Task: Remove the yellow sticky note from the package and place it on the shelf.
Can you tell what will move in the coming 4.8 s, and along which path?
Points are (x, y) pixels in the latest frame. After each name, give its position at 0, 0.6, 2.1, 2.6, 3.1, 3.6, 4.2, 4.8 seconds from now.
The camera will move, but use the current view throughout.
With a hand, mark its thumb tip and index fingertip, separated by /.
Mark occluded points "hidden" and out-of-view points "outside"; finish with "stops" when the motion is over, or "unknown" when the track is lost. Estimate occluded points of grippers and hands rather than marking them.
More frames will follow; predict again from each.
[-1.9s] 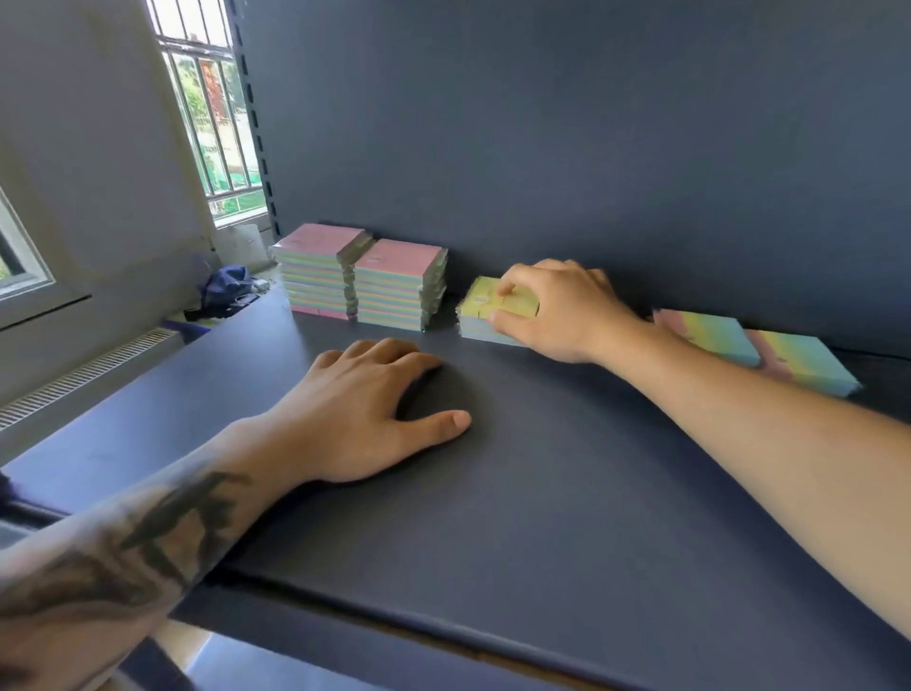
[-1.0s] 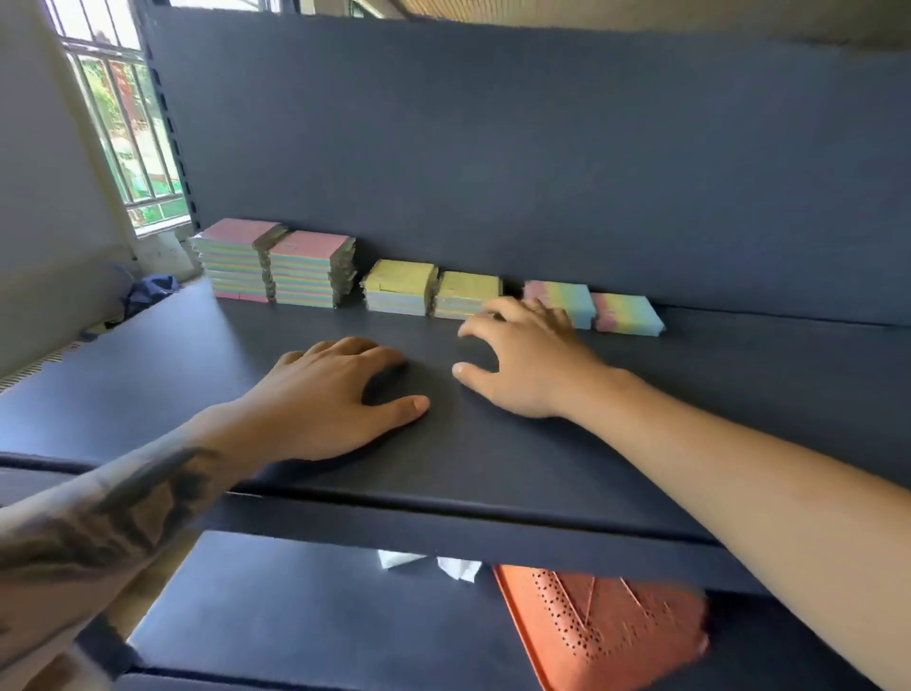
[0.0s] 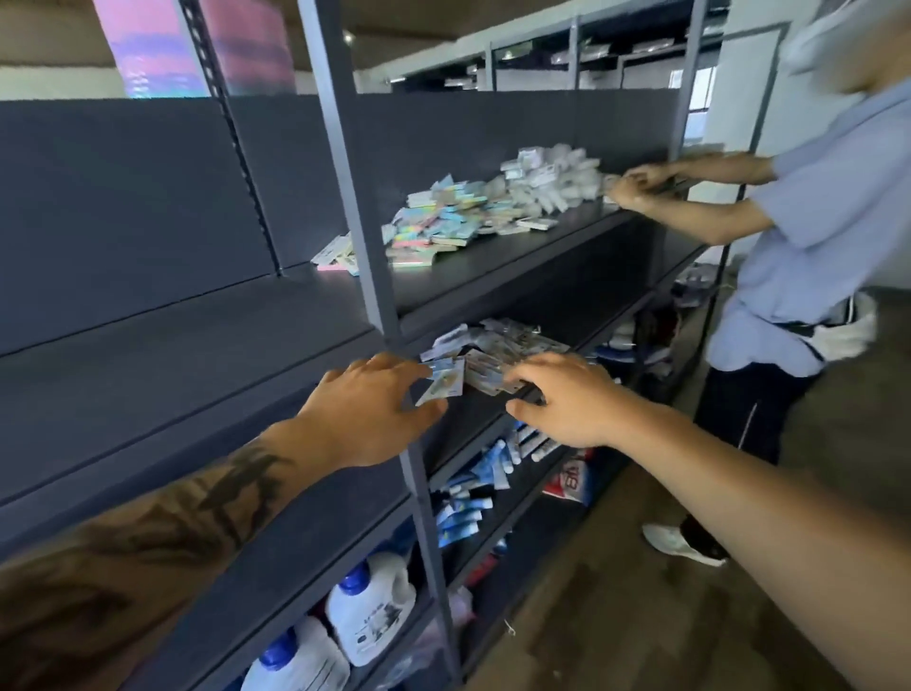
yellow sticky note pack: hidden hidden (361, 238) (382, 244) (437, 261) (427, 401) outside outside
yellow sticky note pack: hidden hidden (437, 190) (451, 193) (454, 241) (460, 337) outside outside
left hand: (445, 399)/(434, 365) (509, 238)/(488, 239) (379, 232)/(354, 236) (385, 252)/(378, 241) (433, 271)/(433, 255) (429, 427)/(415, 388) unknown
right hand: (504, 401)/(502, 375) (538, 259)/(529, 249) (423, 196)/(416, 191) (450, 201)/(433, 196) (482, 224)/(463, 221) (455, 336)/(433, 340) outside outside

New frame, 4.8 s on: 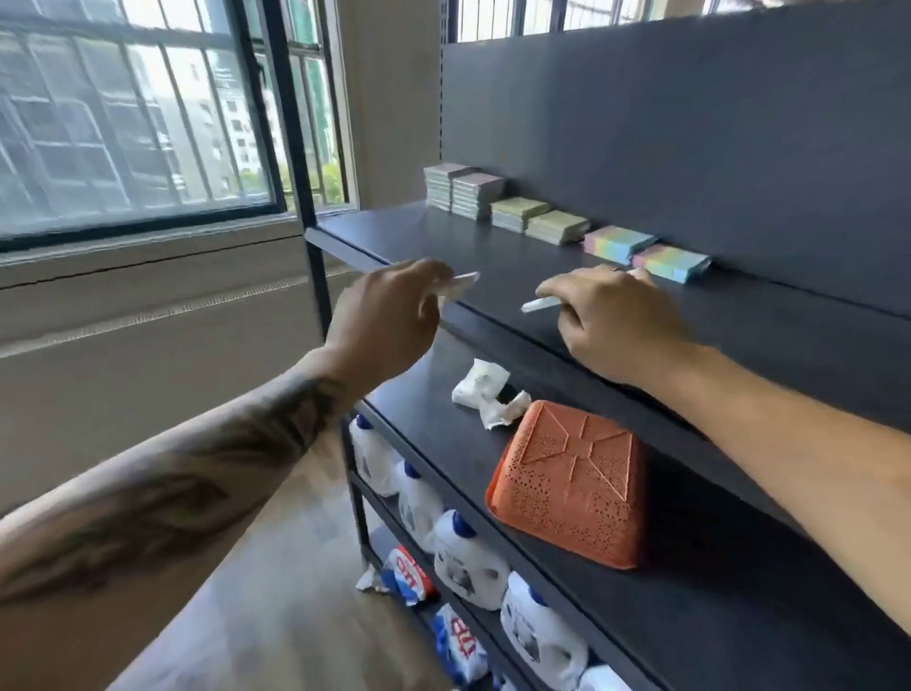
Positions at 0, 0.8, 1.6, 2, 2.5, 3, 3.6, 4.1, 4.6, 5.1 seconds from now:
yellow sticky note pack: (455, 284) (601, 292) (606, 272) (618, 255) (600, 255) (586, 267) (580, 231) (560, 222) stops
yellow sticky note pack: (544, 303) (646, 284) (637, 263) (637, 263) (637, 263) (637, 263) (637, 263) (637, 263) (637, 263) (645, 275)
left hand: (424, 300)/(450, 280) (600, 293)/(628, 270) (595, 237)/(577, 272) (592, 256)/(606, 254) (591, 223)/(596, 242) (582, 243)/(601, 232) (537, 217)/(548, 213) (486, 240)/(511, 243) (493, 248)/(513, 244) (507, 248)/(530, 254)
right hand: (570, 311)/(542, 294) (652, 300)/(658, 302) (583, 255)/(601, 248) (615, 254)/(627, 234) (601, 245)/(637, 199) (578, 280)/(603, 241) (554, 246)/(575, 219) (544, 226)/(555, 211) (553, 224)/(561, 214) (565, 250)/(568, 236)

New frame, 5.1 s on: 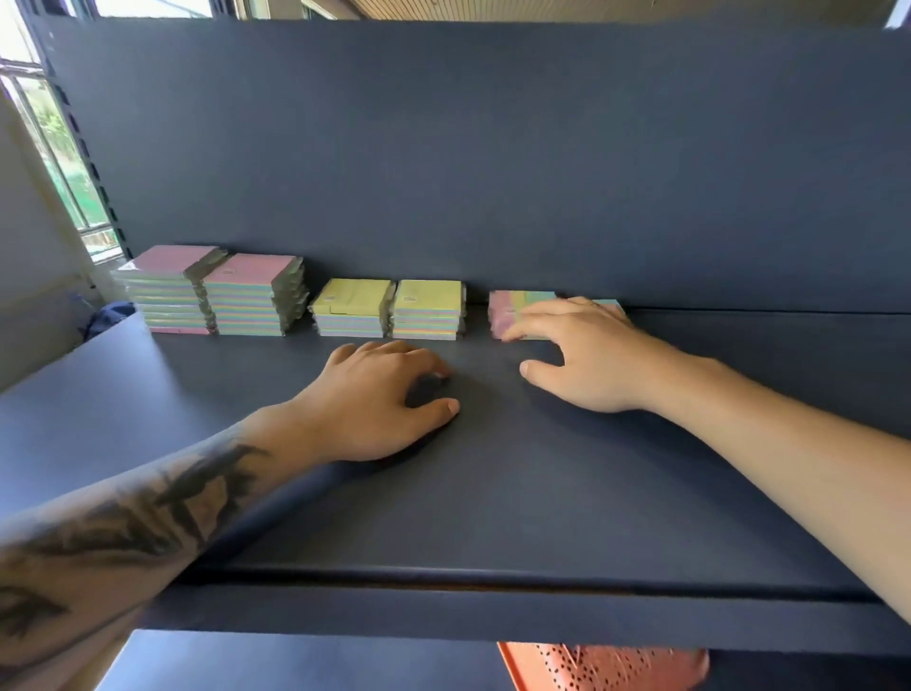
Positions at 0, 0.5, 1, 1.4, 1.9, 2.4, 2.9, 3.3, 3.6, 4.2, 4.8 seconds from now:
yellow sticky note pack: (716, 381) (731, 393) (732, 381) (714, 359) (500, 345) (348, 291) stops
left hand: (462, 398)/(452, 375) (694, 398)/(673, 369) (689, 385)/(686, 392) (694, 339)/(632, 371) (436, 345)/(426, 364) (329, 378)/(324, 356) (331, 382)/(325, 356) (337, 388)/(330, 361) (479, 459)/(435, 405) outside outside
right hand: (521, 359)/(499, 333) (705, 419)/(693, 384) (768, 345)/(745, 384) (713, 426)/(716, 347) (502, 379)/(493, 335) (348, 314)/(362, 291) (345, 305)/(355, 280) (362, 351)/(365, 293) (548, 459)/(541, 407) outside outside

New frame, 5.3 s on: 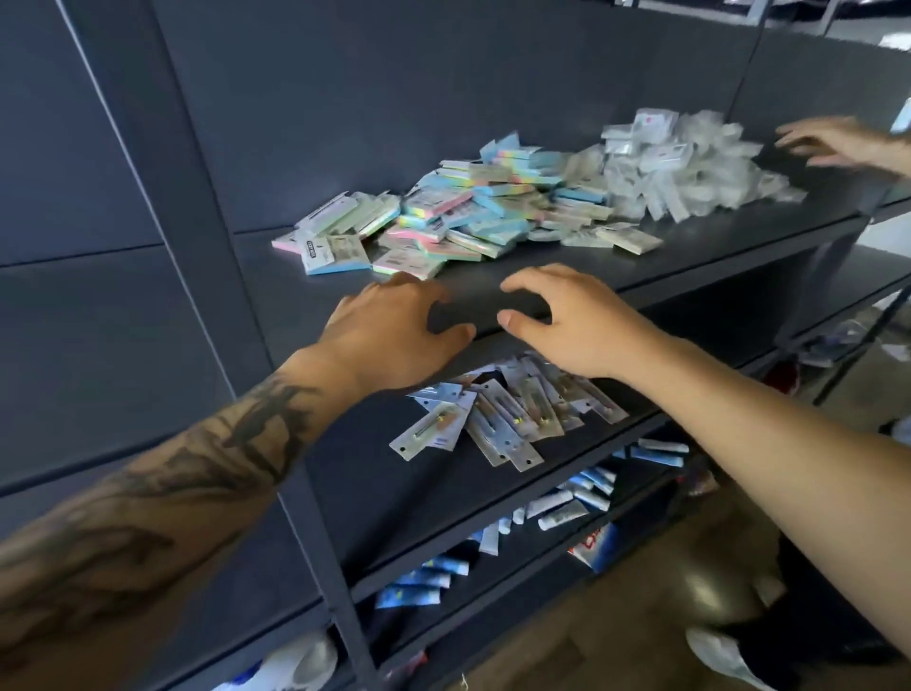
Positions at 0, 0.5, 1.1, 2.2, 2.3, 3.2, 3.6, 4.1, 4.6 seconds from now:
yellow sticky note pack: hidden hidden hidden (411, 288) (420, 324) hidden hidden outside outside
rainbow striped sticky note pack: hidden (429, 228) (425, 207) (452, 269) (446, 301) hidden hidden outside outside
left hand: (477, 325)/(459, 297) (426, 263)/(392, 250) (353, 225)/(327, 175) (376, 304)/(388, 263) (374, 355)/(394, 300) unknown
right hand: (499, 313)/(502, 284) (446, 229)/(442, 211) (434, 221)/(427, 214) (479, 262)/(448, 261) (472, 295)/(444, 297) unknown

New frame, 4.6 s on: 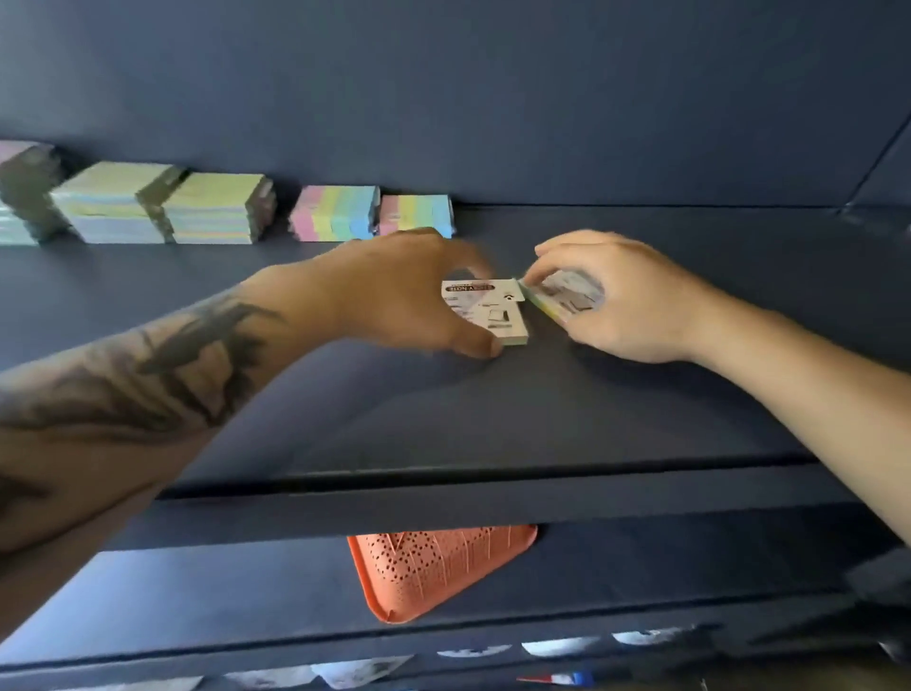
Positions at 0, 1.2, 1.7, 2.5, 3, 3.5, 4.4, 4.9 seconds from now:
yellow sticky note pack: (484, 309) (493, 226) (449, 259) (231, 195) (209, 184) stops
rainbow striped sticky note pack: (562, 295) (524, 266) (524, 266) (524, 266) (524, 266) (524, 266) (581, 295) (577, 297)
left hand: (504, 351)/(498, 282) (451, 239)/(446, 237) (422, 211)/(431, 245) (140, 282)/(152, 259) (125, 288)/(146, 255) (122, 282)/(154, 268) (539, 313)/(554, 261) (552, 266)/(541, 276)
right hand: (573, 321)/(525, 291) (491, 263)/(494, 214) (468, 308)/(468, 238) (216, 225)/(229, 176) (199, 204)/(212, 181) (221, 221)/(231, 171) (594, 270)/(598, 286) (576, 319)/(573, 294)

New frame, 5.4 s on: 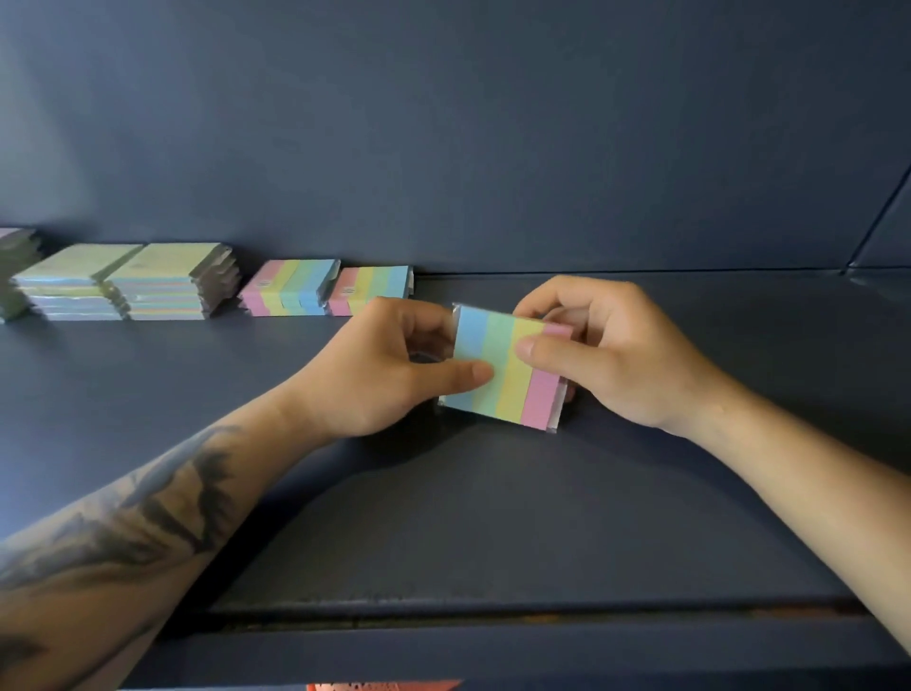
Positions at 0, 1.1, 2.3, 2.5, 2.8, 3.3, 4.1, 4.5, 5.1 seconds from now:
rainbow striped sticky note pack: (507, 368) (474, 346) (368, 283) (369, 282) (370, 278) (370, 278) hidden hidden hidden
left hand: (483, 376)/(478, 381) (441, 298)/(446, 336) (296, 376)/(300, 343) (292, 380)/(300, 340) (291, 383)/(295, 347) (686, 674)/(517, 465) unknown
right hand: (523, 346)/(517, 339) (481, 414)/(473, 323) (373, 304)/(366, 277) (381, 300)/(371, 272) (372, 308)/(374, 241) (762, 604)/(710, 458) outside outside outside

